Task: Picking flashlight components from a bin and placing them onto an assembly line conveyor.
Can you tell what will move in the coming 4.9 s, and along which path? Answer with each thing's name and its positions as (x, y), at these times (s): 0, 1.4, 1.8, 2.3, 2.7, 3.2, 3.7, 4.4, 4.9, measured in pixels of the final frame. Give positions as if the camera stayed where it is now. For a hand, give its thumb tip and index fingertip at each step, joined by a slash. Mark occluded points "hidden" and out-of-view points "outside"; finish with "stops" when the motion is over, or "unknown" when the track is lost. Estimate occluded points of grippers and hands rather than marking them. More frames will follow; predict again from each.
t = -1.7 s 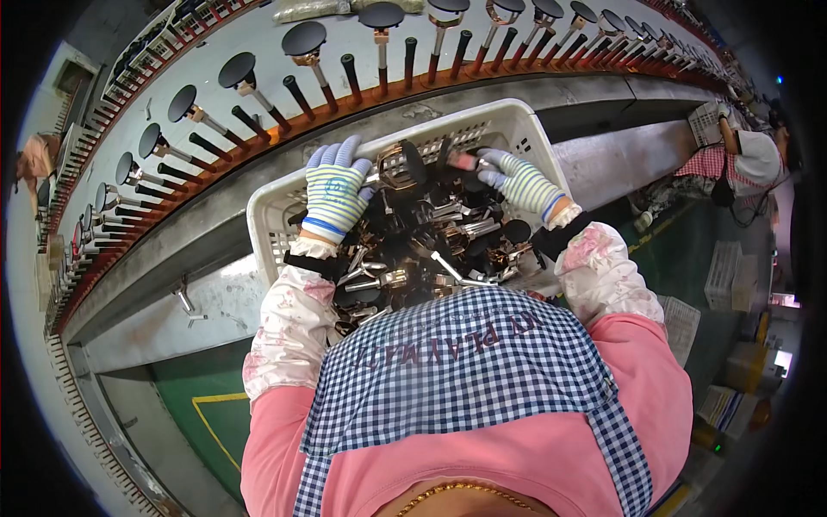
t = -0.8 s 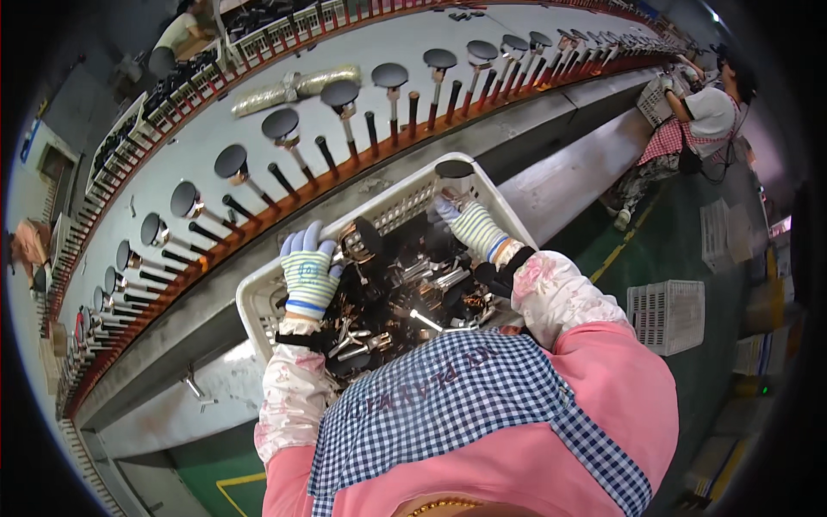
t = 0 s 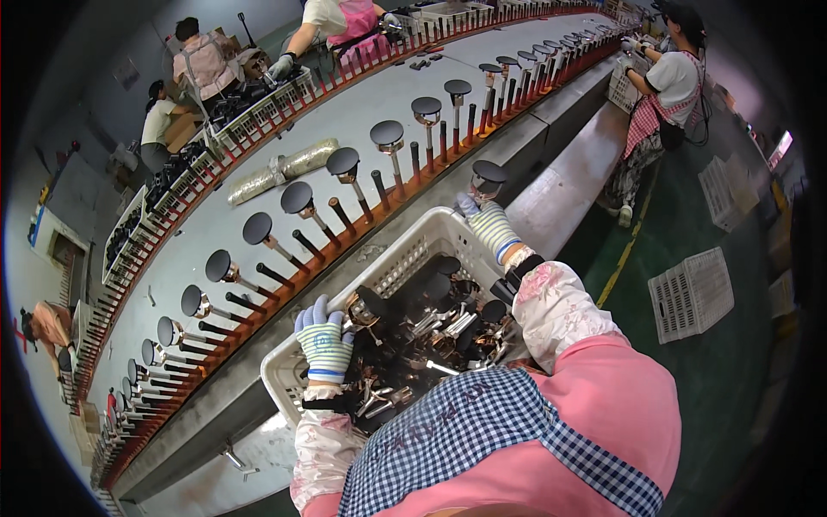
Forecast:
bunch of copper parts with black discs: (364, 308) (367, 315) (368, 315) (368, 312) (370, 183) (383, 67) (329, 90) (251, 223) (249, 244)
copper part with black disc: (487, 178) (485, 185) (484, 185) (485, 182) (554, 100) (645, 131) (545, 161) (453, 214) (455, 230)
left hand: (349, 333)/(341, 319) (353, 340)/(345, 325) (352, 342)/(345, 328) (353, 339)/(346, 324) (363, 215)/(355, 186) (384, 101)/(379, 94) (334, 122)/(322, 130) (272, 242)/(271, 231) (275, 256)/(277, 249)
right hand: (459, 197)/(461, 209) (457, 208)/(458, 211) (459, 209)/(457, 214) (457, 206)/(458, 210) (519, 113)/(516, 125) (605, 129)/(590, 130) (514, 171)/(521, 166) (464, 228)/(471, 217) (467, 245)/(474, 233)

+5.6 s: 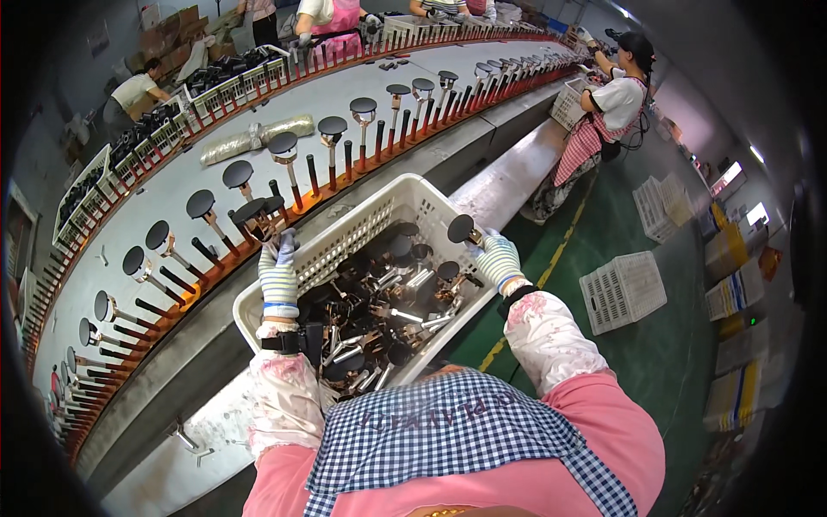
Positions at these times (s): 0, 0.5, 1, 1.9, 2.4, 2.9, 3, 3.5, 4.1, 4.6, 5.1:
bunch of copper parts with black discs: (264, 220) (271, 179) (312, 69) (314, 62) (318, 71) (300, 79) (301, 79) (320, 67) (333, 64) (330, 65) (361, 66)
copper part with black disc: (464, 231) (482, 211) (539, 133) (589, 27) outside (389, 5) (384, 5) (159, 151) stops
left hand: (287, 235)/(290, 231) (294, 194)/(301, 193) (338, 89)/(344, 90) (341, 76)/(349, 78) (338, 94)/(345, 98) (335, 91)/(343, 95) (336, 92)/(344, 96) (350, 83)/(359, 86) (355, 81)/(363, 86) (354, 85)/(362, 89) (380, 91)/(377, 85)
right hand: (470, 246)/(480, 231) (486, 227)/(492, 213) (538, 149)/(550, 142) (560, 68)/(551, 72) outside/(436, 5) (383, 35)/(385, 35) (383, 38)/(389, 35) (445, 112)/(443, 114) (442, 192)/(454, 180) (442, 199)/(455, 183) (462, 170)/(467, 167)

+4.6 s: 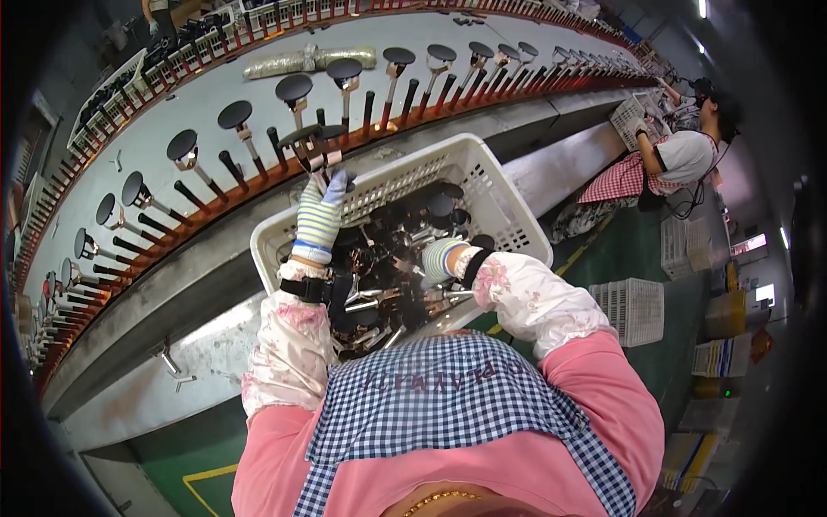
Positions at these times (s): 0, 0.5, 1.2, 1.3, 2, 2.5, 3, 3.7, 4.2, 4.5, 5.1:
bunch of copper parts with black discs: (314, 146) (345, 147) (382, 158) (386, 156) (347, 164) (359, 151) (407, 143) (436, 119) (441, 107) (462, 109) (490, 95)
copper part with black disc: hidden hidden (467, 208) (466, 216) (464, 201) (500, 131) (465, 68) (463, 61) (455, 65) (480, 71) hidden
left hand: (338, 171)/(346, 175) (364, 177)/(360, 169) (396, 190)/(394, 178) (395, 191)/(394, 179) (367, 185)/(374, 194) (383, 173)/(386, 172) (431, 165)/(428, 168) (469, 129)/(461, 125) (475, 112)/(463, 108) (493, 108)/(482, 105) (511, 96)/(500, 98)
right hand: (425, 288)/(437, 270) (447, 262)/(451, 257) (442, 227)/(439, 216) (440, 230)/(437, 219) (435, 224)/(429, 220) (457, 162)/(459, 152) (441, 91)/(440, 91) (438, 91)/(438, 92) (437, 94)/(434, 93) (506, 108)/(492, 120) (522, 232)/(515, 224)

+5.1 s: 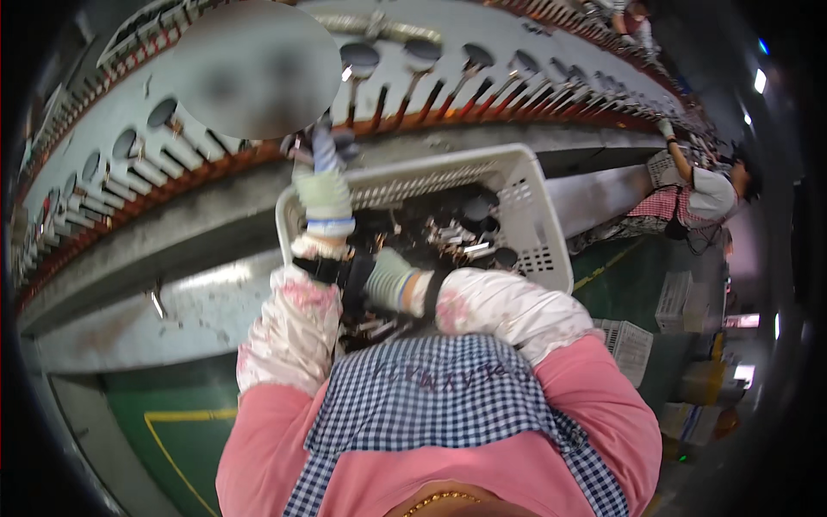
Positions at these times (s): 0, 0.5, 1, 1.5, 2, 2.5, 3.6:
bunch of copper parts with black discs: (276, 129) (338, 108) (357, 109) (496, 138) (519, 172) (534, 146) (593, 137)
pair of copper parts with black discs: hidden hidden hidden (550, 194) (569, 187) (584, 181) (627, 169)
left hand: (312, 129)/(324, 125) (375, 116)/(379, 117) (394, 117)/(391, 120) (519, 160)/(511, 153) (540, 204)/(533, 198) (553, 173)/(548, 172) (598, 150)/(590, 150)
right hand: (364, 300)/(364, 286) (412, 299)/(404, 286) (489, 259)/(480, 244) (549, 197)/(538, 201) (539, 214)/(525, 212) (585, 166)/(575, 171) (618, 181)/(616, 180)

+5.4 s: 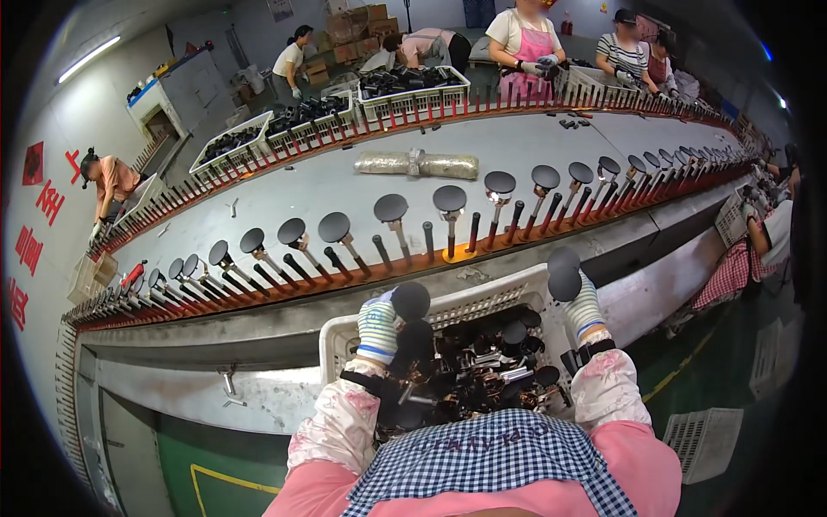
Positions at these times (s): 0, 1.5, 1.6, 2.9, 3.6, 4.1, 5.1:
bunch of copper parts with black discs: (411, 305) (517, 273) (518, 273) (589, 252) (616, 244) (631, 238) (656, 228)
pair of copper parts with black discs: (563, 274) (623, 247) (624, 247) (655, 231) (665, 224) (677, 219) (688, 211)
left hand: (411, 311)/(406, 294) (508, 284)/(505, 262) (511, 283)/(507, 261) (586, 254)/(582, 238) (613, 243)/(609, 230) (627, 237)/(625, 223) (652, 227)/(650, 215)
right hand: (572, 263)/(565, 262) (620, 244)/(615, 243) (622, 244)/(617, 242) (656, 231)/(651, 228) (663, 229)/(660, 225) (675, 224)/(671, 219) (688, 215)/(683, 214)

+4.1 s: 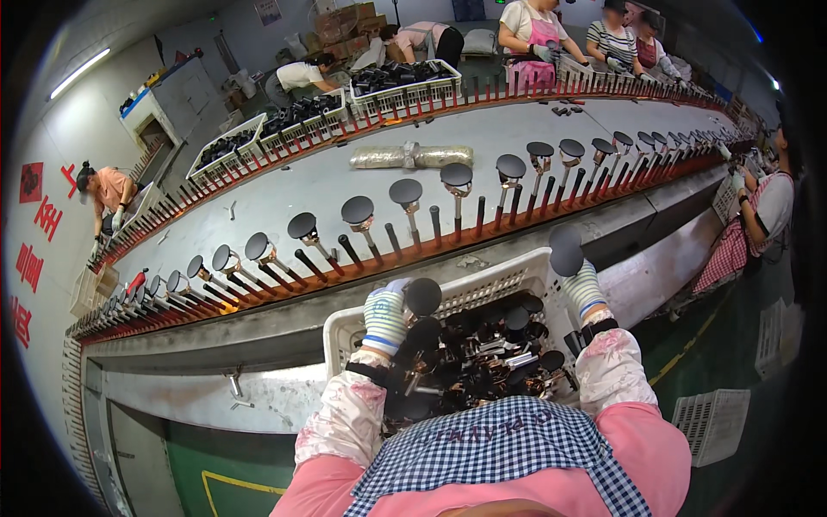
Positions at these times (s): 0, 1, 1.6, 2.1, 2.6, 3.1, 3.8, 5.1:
bunch of copper parts with black discs: (421, 300) (487, 281) (525, 265) (552, 260) (575, 249) (603, 238) (629, 226) (674, 212)
pair of copper parts with black discs: (566, 252) (601, 234) (622, 226) (641, 216) (653, 206) (666, 199) (679, 192) (706, 177)
left hand: (412, 299)/(411, 281) (477, 279)/(475, 261) (521, 266)/(517, 246) (547, 256)/(545, 238) (574, 245)/(569, 227) (603, 235)/(598, 218) (626, 220)/(624, 206) (665, 203)/(666, 188)
right hand: (561, 260)/(556, 253) (601, 240)/(592, 238) (620, 232)/(615, 225) (639, 223)/(636, 218) (656, 211)/(653, 207) (669, 205)/(667, 201) (684, 198)/(680, 195) (708, 184)/(706, 179)

